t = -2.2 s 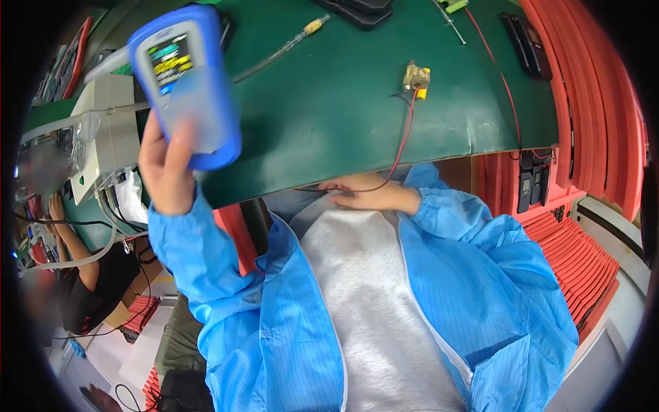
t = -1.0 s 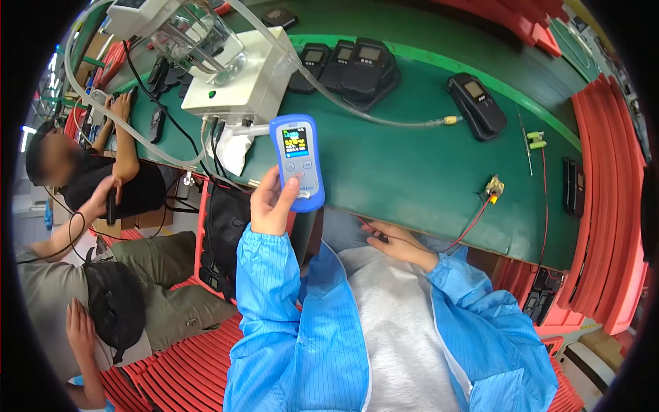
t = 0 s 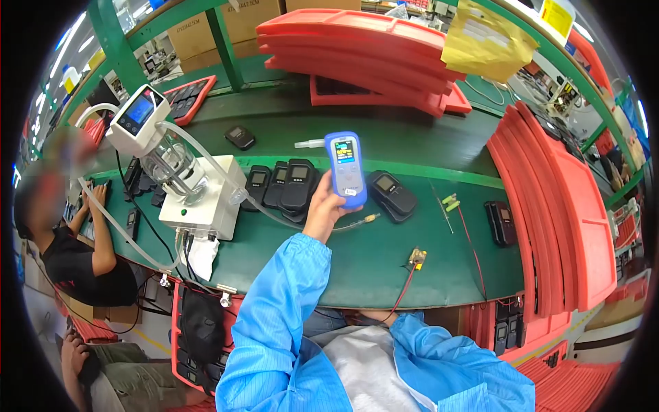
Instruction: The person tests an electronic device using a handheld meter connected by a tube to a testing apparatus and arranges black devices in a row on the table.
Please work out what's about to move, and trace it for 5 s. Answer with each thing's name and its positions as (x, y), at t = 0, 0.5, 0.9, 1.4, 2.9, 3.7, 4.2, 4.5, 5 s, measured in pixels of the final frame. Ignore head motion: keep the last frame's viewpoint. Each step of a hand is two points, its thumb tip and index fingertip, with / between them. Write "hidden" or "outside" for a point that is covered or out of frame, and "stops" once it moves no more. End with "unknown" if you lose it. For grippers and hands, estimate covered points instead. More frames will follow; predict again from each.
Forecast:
blue handheld meter: (346, 170) (345, 171) (345, 178) (336, 178) (368, 256) (363, 259) stops
left hand: (342, 199)/(341, 168) (338, 192)/(343, 167) (335, 180)/(346, 171) (327, 178)/(340, 172) (369, 267)/(360, 240) (414, 361)/(390, 377) (372, 295)/(374, 287) (378, 306)/(381, 298) (349, 371)/(357, 367)
right hand: (352, 311)/(350, 306) (353, 319)/(351, 313) (353, 316)/(350, 309) (351, 315)/(348, 308) (381, 368)/(375, 350) (408, 378)/(409, 365) (457, 348)/(458, 340) (433, 344)/(433, 336) (435, 304)/(433, 298)

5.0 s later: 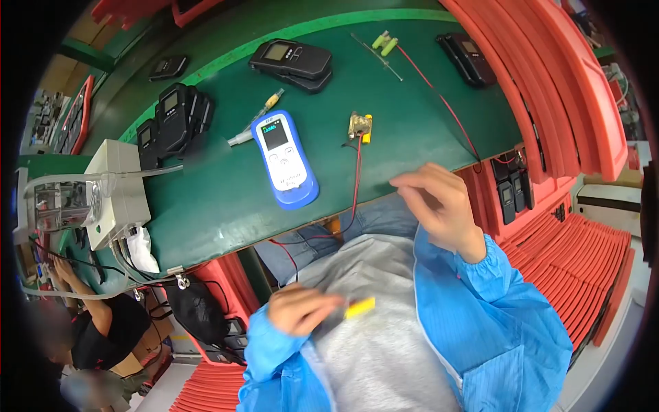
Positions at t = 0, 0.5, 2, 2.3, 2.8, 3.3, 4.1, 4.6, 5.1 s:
yellow battery pack with red wire: (353, 309) (159, 197) stops
stack of black devices: (183, 115) (183, 115) (191, 104) (192, 75) (189, 95) (189, 95) (189, 95) (189, 95) (180, 87)
stack of black devices: (291, 64) (291, 64) (280, 62) (249, 57) (240, 73) (240, 73) (240, 73) (240, 73) (233, 75)
black device with screen: (169, 68) (169, 68) (169, 68) (169, 68) (169, 68) (215, 35) hidden hidden hidden
left hand: (331, 309)/(338, 301) (246, 299)/(247, 300) (213, 119)/(189, 68) (212, 83)/(179, 55) (165, 84)/(146, 79) (176, 112)/(162, 108) (181, 108)/(165, 98) (251, 58)/(223, 39) (241, 66)/(224, 43)
right hand: (407, 189)/(399, 182) (387, 232)/(380, 225) (285, 75)/(273, 40) (245, 75)/(239, 41) (214, 39)/(214, 19) (211, 46)/(210, 26) (120, 138)/(120, 120) unknown

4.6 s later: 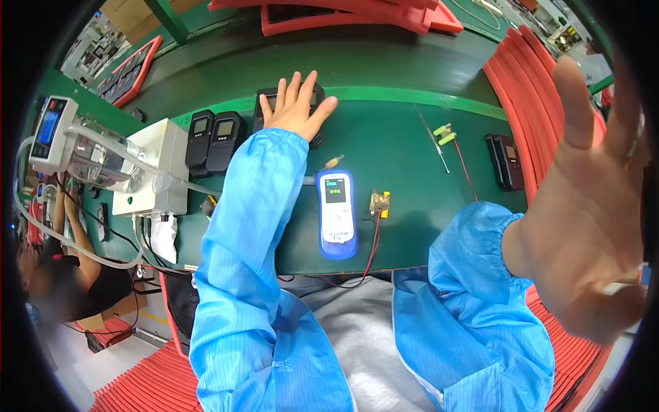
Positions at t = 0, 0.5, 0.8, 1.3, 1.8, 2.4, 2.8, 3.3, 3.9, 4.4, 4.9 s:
blue handheld meter: (337, 214) (337, 214) (337, 214) (337, 214) (338, 220) (369, 215) (382, 200) (388, 180) stops
clear tube with yellow tip: (209, 192) (209, 192) (209, 192) (209, 192) (209, 192) (216, 188) (223, 188) (225, 188) (210, 196) (204, 209) (244, 205)
stack of black devices: (267, 108) (260, 106) (253, 111) (256, 123) stops
stack of black devices: (314, 108) (307, 113) (291, 112) (290, 120) stops
left hand: (333, 109)/(312, 76) (319, 108)/(311, 79) (311, 117)/(303, 93) (339, 146)/(351, 133) (327, 185)/(338, 165) (348, 209)/(359, 174) (358, 177)/(354, 161) (354, 166)/(348, 153) (331, 185)/(348, 159) (318, 182)/(338, 158) (308, 215)/(314, 188)

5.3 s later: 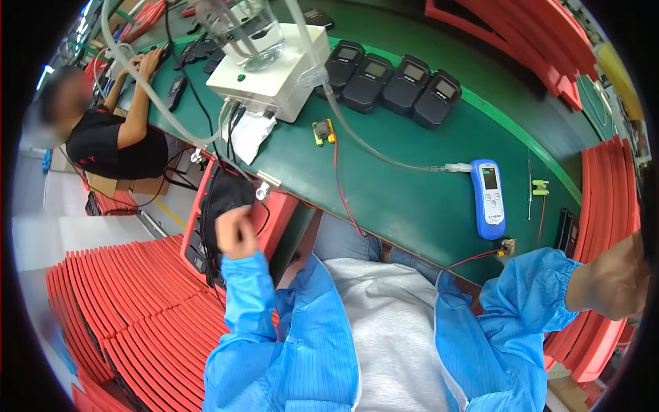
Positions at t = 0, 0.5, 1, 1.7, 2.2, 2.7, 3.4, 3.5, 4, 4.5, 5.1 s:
blue handheld meter: (488, 199) (488, 199) (488, 199) (488, 199) (488, 199) (488, 200) (567, 191) (568, 217) (567, 258) (556, 204) (528, 186)
green battery pack with red wire: (540, 187) (540, 187) (540, 187) (556, 179) stops
black device with screen: (317, 20) (317, 20) (317, 20) (317, 20) (317, 20) (317, 20) (317, 20) (317, 20) (389, 24) (522, 62) (511, 126)
left hand: (241, 215)/(244, 207) (178, 262)/(165, 255) (198, 240)/(182, 238) (200, 211)/(181, 210) (198, 190)/(175, 192) (199, 224)/(176, 233) (495, 56)/(502, 42) (452, 39)/(450, 19) (377, 33)/(370, 16) (481, 49)/(480, 45) (470, 148)/(480, 139)

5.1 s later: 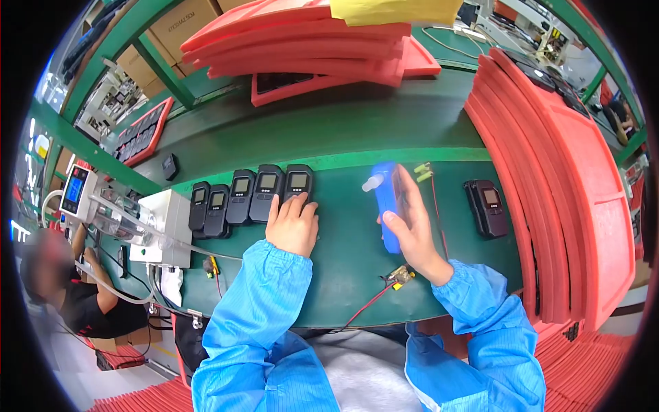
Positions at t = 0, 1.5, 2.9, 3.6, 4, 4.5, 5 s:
blue handheld meter: (388, 206) (388, 201) (385, 201) (374, 201) (380, 201) (381, 201) (376, 190)
black device with screen: (299, 187) hidden (296, 206) stops
black device with screen: (170, 166) (170, 166) (170, 166) (219, 143) (298, 144) (299, 182) (295, 183)
left hand: (310, 217)/(312, 203) (325, 182)/(309, 153) (253, 145)/(228, 126) (220, 147)/(220, 138) (284, 160)/(295, 140) (304, 231)/(308, 198) (323, 235)/(335, 207)
right hand: (386, 215)/(404, 167) (383, 197)/(383, 169) (374, 210)/(402, 161) (369, 219)/(390, 169) (371, 216)/(391, 167) (369, 216)/(391, 166) (360, 198)/(388, 158)

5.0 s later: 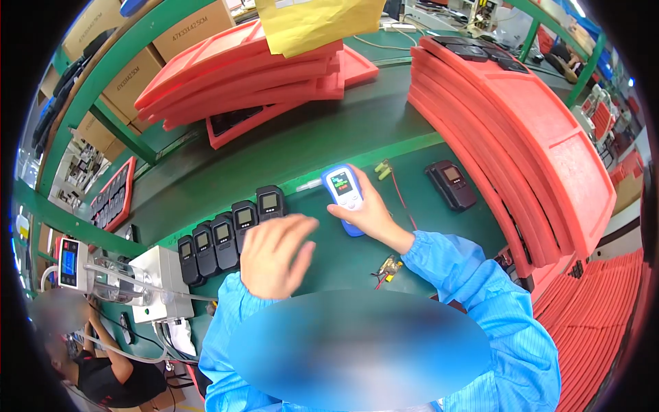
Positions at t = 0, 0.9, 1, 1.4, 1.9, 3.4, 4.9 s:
blue handheld meter: (345, 198) (330, 205) stops
left hand: (308, 249)/(312, 222) (328, 393)/(351, 390) (321, 392)/(343, 388) (323, 391)/(350, 384) (357, 384)/(394, 375) (381, 261)/(394, 239) (378, 262)/(391, 252)
right hand: (332, 209)/(347, 167) (321, 215)/(318, 188) (322, 216)/(318, 189) (322, 213)/(317, 179) stops

